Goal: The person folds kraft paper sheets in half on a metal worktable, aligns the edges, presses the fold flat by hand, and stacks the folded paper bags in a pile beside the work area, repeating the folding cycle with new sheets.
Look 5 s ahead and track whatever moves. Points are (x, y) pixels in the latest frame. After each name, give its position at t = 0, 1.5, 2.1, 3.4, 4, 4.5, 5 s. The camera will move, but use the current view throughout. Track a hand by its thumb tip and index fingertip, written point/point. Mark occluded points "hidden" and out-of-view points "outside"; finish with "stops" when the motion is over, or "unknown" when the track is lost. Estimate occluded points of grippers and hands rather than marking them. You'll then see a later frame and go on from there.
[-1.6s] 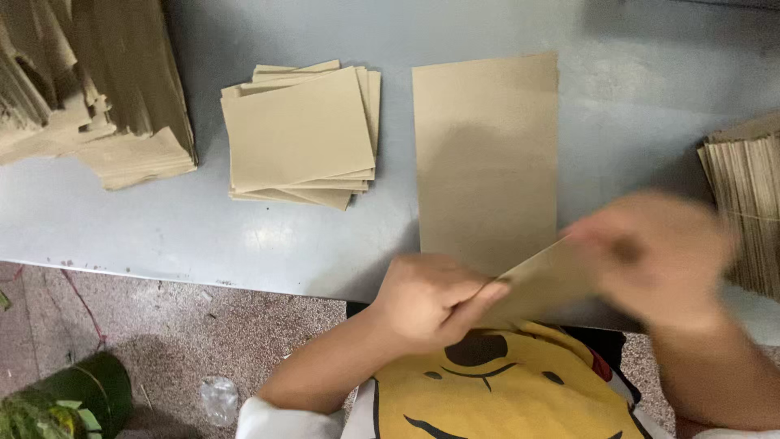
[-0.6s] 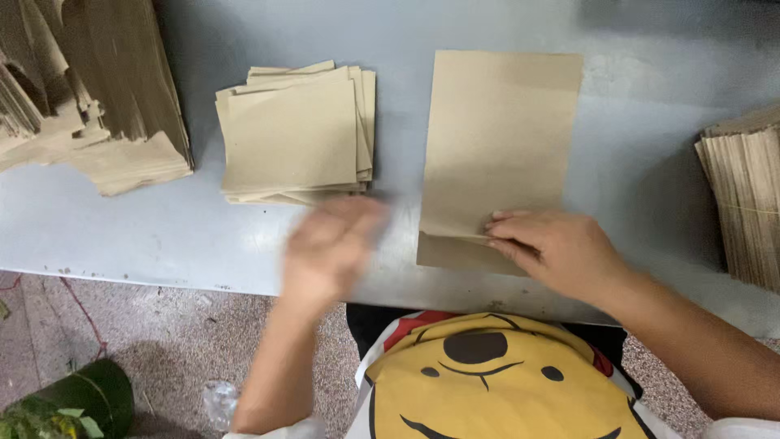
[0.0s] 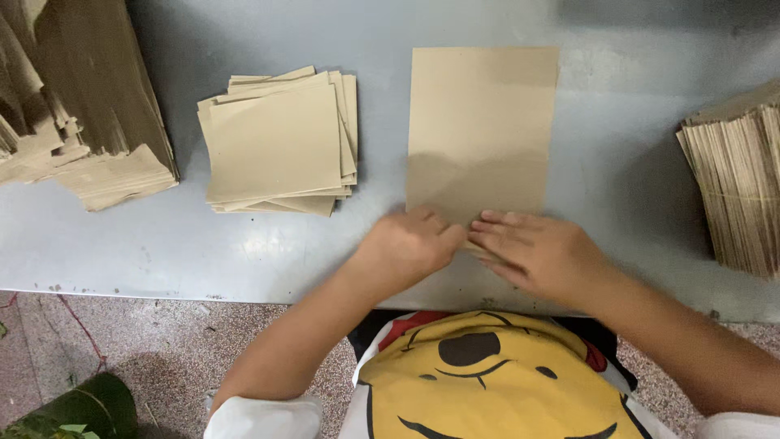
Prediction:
kraft paper sheet: (480, 149) (467, 295) (498, 149) (489, 224) (490, 247) (486, 297) (422, 234)
left hand: (448, 251)/(449, 241) (390, 318)/(394, 319) (400, 200)/(393, 178) (465, 225)/(474, 198) (449, 225)/(445, 188) (484, 282)/(453, 283) (352, 226)/(334, 255)
right hand: (487, 260)/(475, 233) (534, 258)/(452, 173) (582, 155)/(607, 146) (533, 177)/(515, 174) (500, 211)/(504, 205) (493, 287)/(495, 275) (617, 178)/(594, 179)

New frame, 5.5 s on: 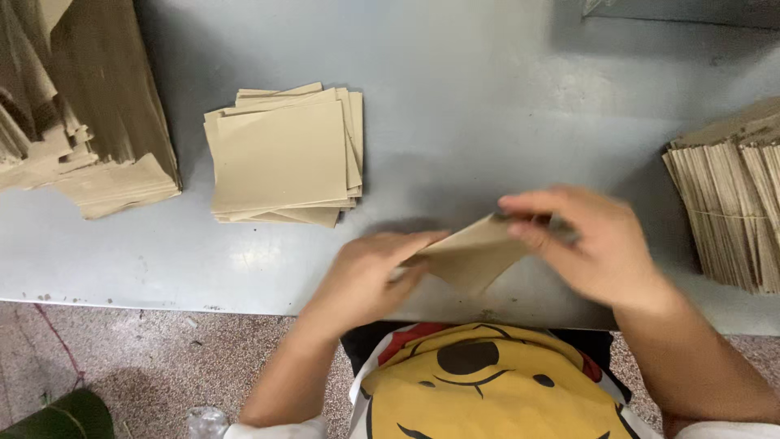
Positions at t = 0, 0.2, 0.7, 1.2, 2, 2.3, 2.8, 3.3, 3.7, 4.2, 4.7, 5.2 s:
kraft paper sheet: (473, 254) (475, 270) (486, 284) (490, 286) (499, 285) (499, 282) (495, 277) (495, 224) (493, 261) (509, 245) (317, 143) hidden
stack of folded kraft papers: (285, 156) (285, 156) (285, 156) (285, 156) (285, 156) (285, 156) (285, 156) (285, 156) (285, 156) (285, 156) (296, 159) (325, 183)
left hand: (423, 271)/(439, 237) (482, 268)/(480, 245) (482, 287)/(489, 256) (489, 299)/(499, 249) (490, 306)/(493, 262) (490, 305)/(491, 261) (496, 310)/(496, 256) (389, 222)/(399, 218) (470, 272)/(481, 221) (472, 266)/(473, 243) (296, 255)/(260, 240) (337, 196)/(334, 175)
right hand: (510, 233)/(507, 199) (503, 262)/(511, 240) (516, 274)/(513, 252) (524, 271)/(519, 257) (510, 280)/(527, 260) (537, 276)/(520, 256) (505, 294)/(517, 275) (629, 241)/(646, 224) (513, 266)/(495, 229) (518, 258)/(521, 177) (332, 127)/(327, 81) (371, 180)/(375, 112)

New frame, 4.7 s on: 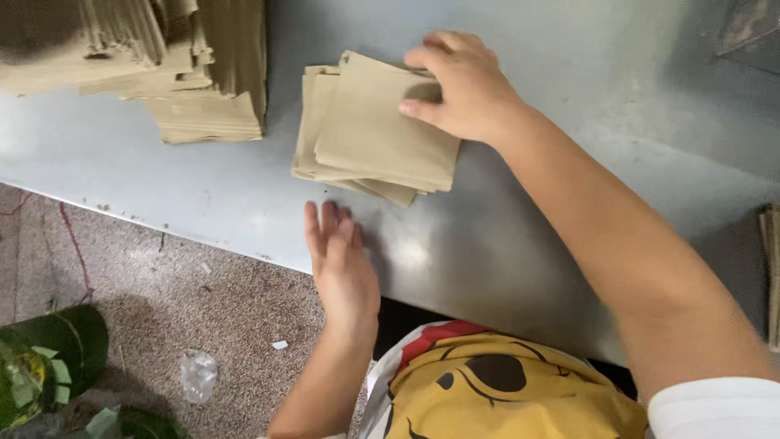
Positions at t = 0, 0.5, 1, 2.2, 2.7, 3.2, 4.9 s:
stack of folded kraft papers: (375, 132) (403, 161) (514, 226) (551, 253) (541, 231) (630, 276) (329, 143)
left hand: (343, 226)/(307, 203) (396, 178)/(395, 156) (488, 272)/(397, 168) (504, 296)/(478, 219) (481, 248)/(469, 219) (565, 306)/(534, 290) (69, 25)/outside
right hand: (408, 109)/(414, 62) (436, 170)/(458, 104) (534, 278)/(544, 183) (608, 287)/(614, 209) (604, 253)/(596, 200) (679, 212)/(709, 264) unknown

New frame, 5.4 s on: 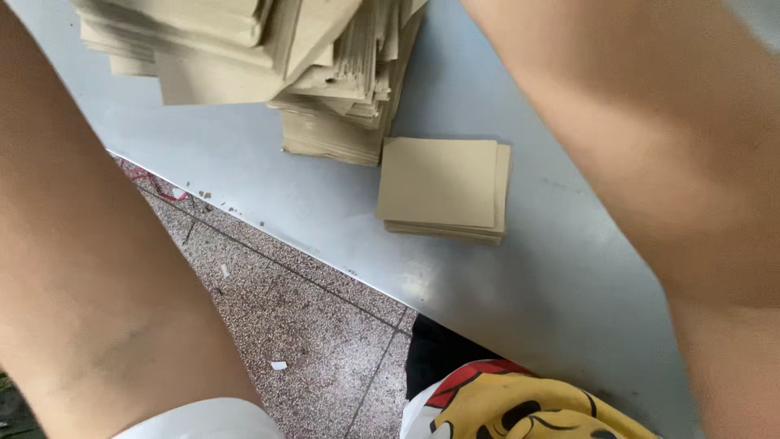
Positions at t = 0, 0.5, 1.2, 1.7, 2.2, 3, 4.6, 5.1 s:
stack of flat kraft sheets: hidden (420, 43) (611, 262) (621, 288) (588, 253) (571, 320) (672, 271) (672, 271)
kraft paper sheet: hidden (283, 124) (340, 238) (532, 297) (590, 247) (574, 319) (701, 281) (701, 281)
left hand: (256, 55)/outside (294, 76)/outside (400, 183)/(375, 191) (773, 196)/(701, 177) (654, 85)/(610, 75) (533, 177)/(549, 194) (494, 234)/(453, 159) (536, 168)/(501, 103)

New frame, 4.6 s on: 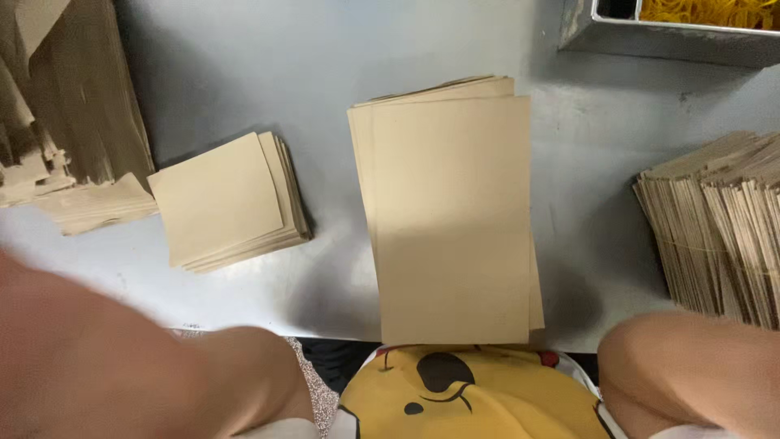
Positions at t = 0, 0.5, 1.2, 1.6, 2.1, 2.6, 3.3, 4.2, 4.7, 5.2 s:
kraft paper sheet: (451, 219) (451, 219) (451, 219) (465, 219) (453, 211) (451, 206) (449, 209) (451, 210) (448, 189) (450, 189)
left hand: (227, 269)/(76, 239) (192, 199)/(57, 164) (234, 256)/(165, 237) (434, 352)/(432, 329) (428, 343)/(432, 321) (442, 323)/(424, 314) (433, 337)/(431, 323) (399, 277)/(404, 259) (405, 225)/(389, 204) (405, 252)/(367, 199)

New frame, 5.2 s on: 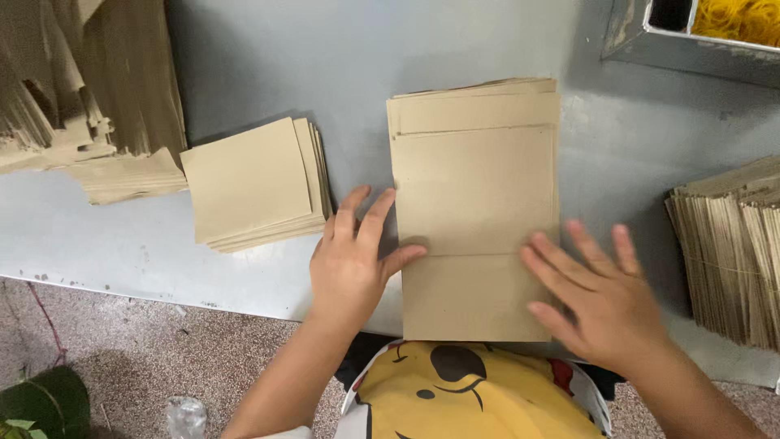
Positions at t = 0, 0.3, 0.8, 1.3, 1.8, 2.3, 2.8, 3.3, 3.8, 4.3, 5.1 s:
kraft paper sheet: (475, 191) (477, 191) (259, 177) (252, 178) stops
kraft paper sheet: (473, 293) (473, 293) (473, 293) (479, 215) (480, 212) (478, 211) (479, 212) (478, 218) (490, 224) (486, 233) (475, 199)
left hand: (423, 251)/(390, 194) (440, 258)/(445, 234) (244, 221)/(246, 201) (432, 374)/(434, 331) (437, 337)/(432, 321) (428, 352)/(442, 326) (453, 338)/(438, 322) (424, 296)/(439, 268) (439, 305)/(421, 269) (418, 280)/(428, 264) (411, 250)/(400, 228)
right hand: (529, 307)/(523, 248) (505, 340)/(511, 308) (511, 340)/(496, 314) (512, 344)/(502, 312) (511, 337)/(503, 313) (517, 334)/(517, 317) (516, 342)/(505, 309) (545, 350)/(528, 305) (540, 274)/(547, 236) (543, 264)/(547, 240) (537, 225)/(560, 205)

